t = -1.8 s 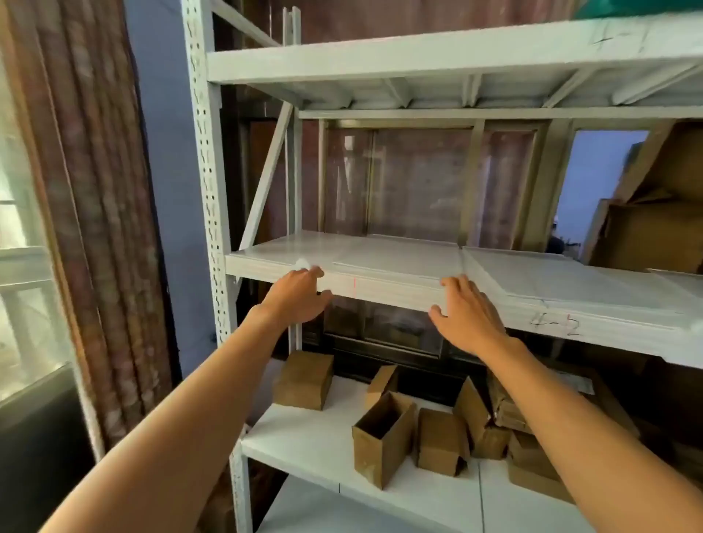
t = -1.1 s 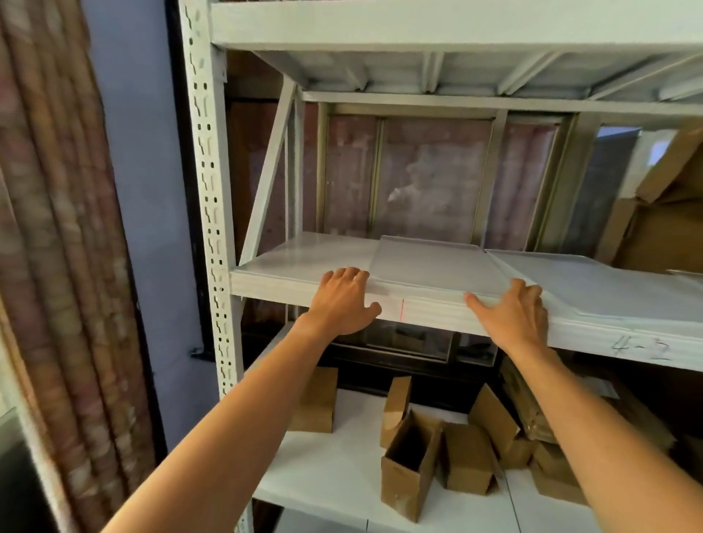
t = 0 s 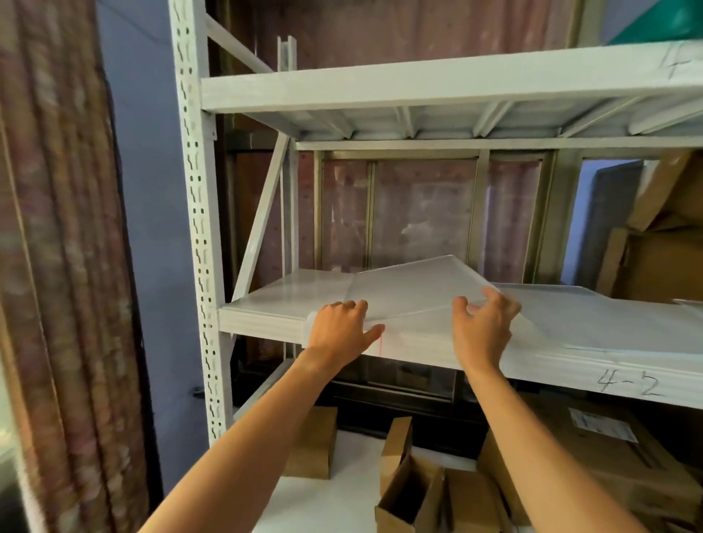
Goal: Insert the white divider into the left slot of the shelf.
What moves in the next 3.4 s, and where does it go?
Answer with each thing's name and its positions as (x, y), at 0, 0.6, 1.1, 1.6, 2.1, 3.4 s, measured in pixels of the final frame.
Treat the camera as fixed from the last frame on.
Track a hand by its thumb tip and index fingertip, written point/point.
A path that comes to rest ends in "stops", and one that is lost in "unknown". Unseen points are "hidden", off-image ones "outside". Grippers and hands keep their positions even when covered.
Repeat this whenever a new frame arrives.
translucent white divider panel: (412, 286) (397, 238) (367, 226) (343, 216) (336, 213) (338, 218)
left hand: (385, 322)/(362, 313) (354, 291)/(341, 300) (339, 292)/(330, 301) (336, 267)/(322, 273) (325, 271)/(325, 265) (324, 276)/(328, 281)
right hand: (462, 298)/(481, 292) (390, 220)/(434, 184) (323, 253)/(340, 265) (322, 234)/(316, 248) (317, 229)/(315, 234) (318, 230)/(326, 226)

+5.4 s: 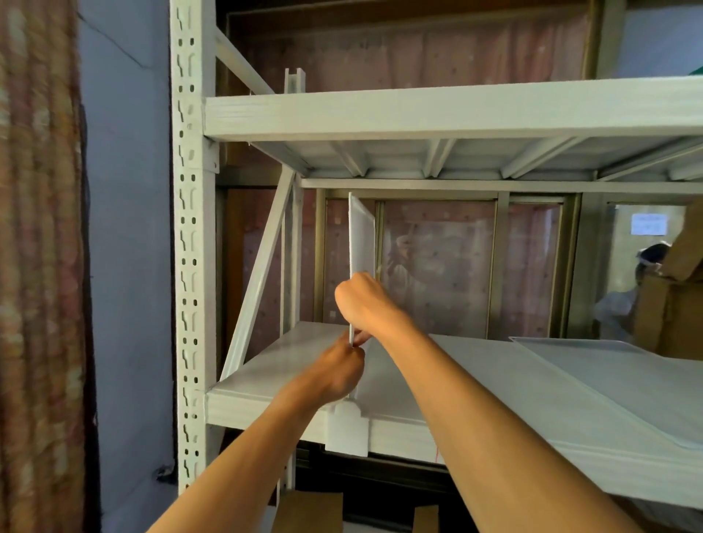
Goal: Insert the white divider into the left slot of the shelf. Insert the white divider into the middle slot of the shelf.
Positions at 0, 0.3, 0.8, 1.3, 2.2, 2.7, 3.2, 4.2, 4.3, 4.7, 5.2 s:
translucent white divider panel: (626, 385) (626, 385) (626, 385) (626, 385) (626, 385) (626, 385) (626, 385) (626, 385) (626, 385) (626, 387) (612, 390)
left hand: (350, 352)/(358, 352) (353, 350)/(365, 341) (351, 352)/(369, 332) (368, 362)/(365, 371) (427, 394)/(432, 391) (615, 457)/(584, 419) outside/(673, 421) outside/(679, 442) outside/(677, 440) outside outside
right hand: (348, 291)/(344, 298) (352, 293)/(350, 295) (348, 294)/(348, 295) (355, 304)/(357, 297) (410, 345)/(442, 339) (688, 427)/(692, 427) outside outside outside outside outside

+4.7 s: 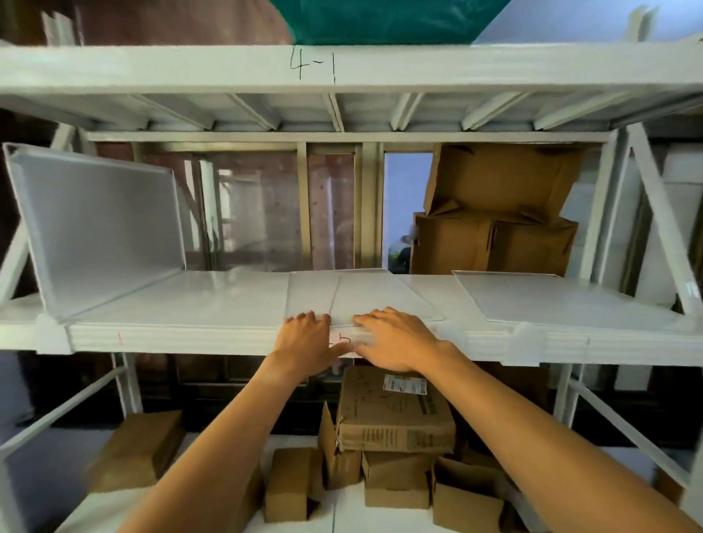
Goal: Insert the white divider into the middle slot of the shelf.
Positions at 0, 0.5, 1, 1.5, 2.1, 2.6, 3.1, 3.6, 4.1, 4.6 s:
translucent white divider panel: (357, 297) (346, 299) (376, 271) (438, 223) (410, 224) (419, 222) (433, 223) (427, 221) (419, 234) (390, 227)
left hand: (353, 342)/(325, 318) (355, 330)/(325, 325) (379, 309)/(359, 307) (475, 284)/(446, 269) (443, 276)/(431, 283) (443, 268)/(437, 272) (455, 266)/(452, 267) (451, 268)/(449, 266) (431, 285)/(434, 282) (425, 276)/(418, 278)
right hand: (352, 339)/(352, 312) (427, 294)/(435, 284) (454, 260)/(451, 273) (480, 217)/(468, 221) (438, 212)/(434, 211) (440, 217)/(438, 222) (454, 216)/(450, 221) (451, 218)/(446, 219) (442, 237)/(436, 243) (414, 237)/(418, 246)

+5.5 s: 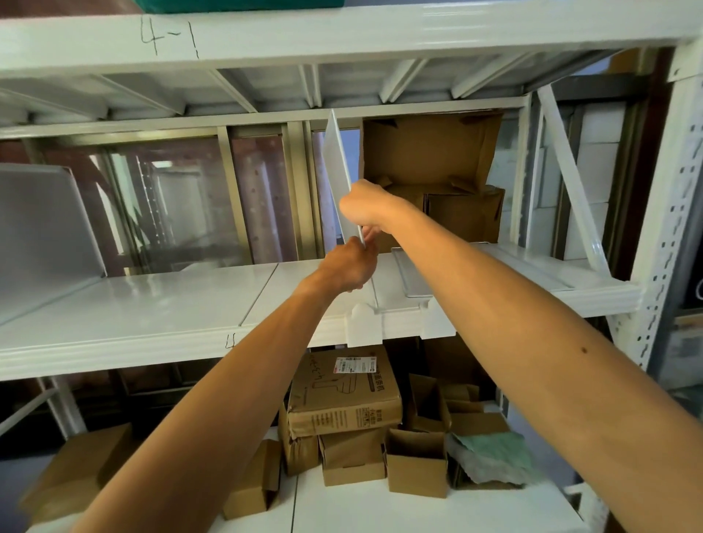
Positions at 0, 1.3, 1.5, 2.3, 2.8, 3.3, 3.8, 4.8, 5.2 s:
left hand: (375, 239)/(369, 253) (368, 237)/(352, 230) (369, 237)/(353, 229) (365, 251)/(362, 234) (369, 245)/(365, 232) (359, 248)/(359, 233) (359, 256)/(364, 239) stops

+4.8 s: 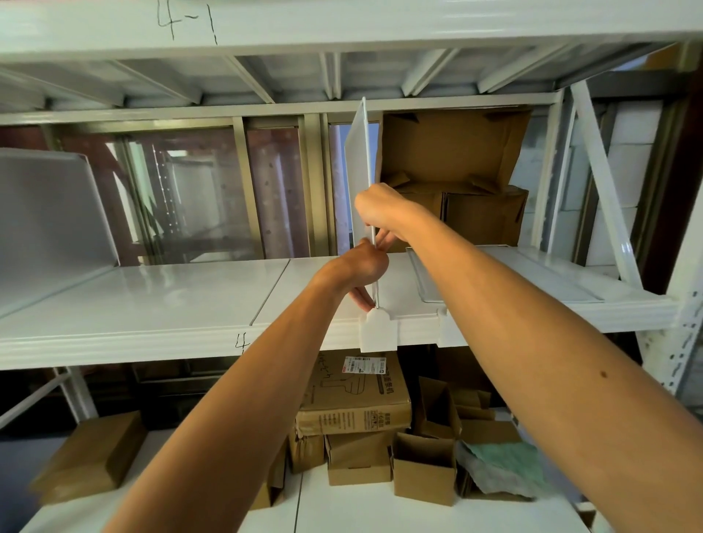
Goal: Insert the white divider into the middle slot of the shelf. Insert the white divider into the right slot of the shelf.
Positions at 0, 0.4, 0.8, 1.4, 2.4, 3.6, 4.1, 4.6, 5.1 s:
left hand: (372, 261)/(376, 243) (376, 257)/(377, 242) (375, 257)/(375, 244) (371, 263)/(370, 239) (382, 271)/(376, 256) (381, 243)/(382, 227) (383, 268)/(383, 266) (381, 289)/(372, 301) (378, 296)/(369, 309)
right hand: (366, 211)/(364, 217) (367, 211)/(364, 221) (368, 214)/(363, 223) (363, 210)/(359, 218) (370, 224)/(365, 227) (370, 202)/(364, 209) (362, 240)/(369, 235) (438, 289)/(430, 294) (438, 292)/(429, 289)

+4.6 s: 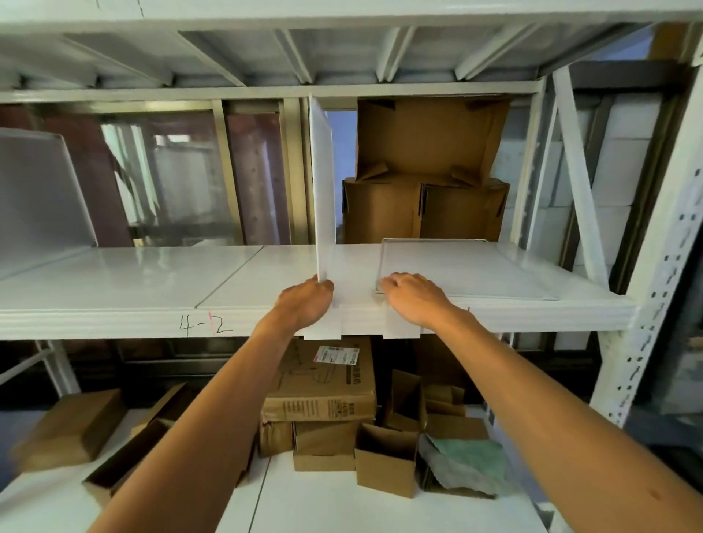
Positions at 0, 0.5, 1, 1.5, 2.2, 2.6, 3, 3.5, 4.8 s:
translucent white divider panel: (461, 269) (461, 269) (461, 269) (461, 269) (461, 269) (461, 269) (461, 269) (475, 274) (405, 197)
left hand: (328, 277)/(323, 289) (324, 284)/(319, 298) (325, 283)/(321, 299) (359, 301)/(341, 314) (405, 265)/(411, 281) (402, 262)/(412, 290) (409, 270)/(409, 290) (415, 282)/(408, 288) (416, 251)/(394, 246)
right hand: (386, 279)/(383, 285) (388, 282)/(384, 280) (389, 282)/(385, 281) (383, 282)/(385, 287) (479, 279)/(474, 276) (478, 283)/(472, 283) (503, 280)/(485, 305) (519, 303)/(493, 329) (412, 201)/(409, 207)

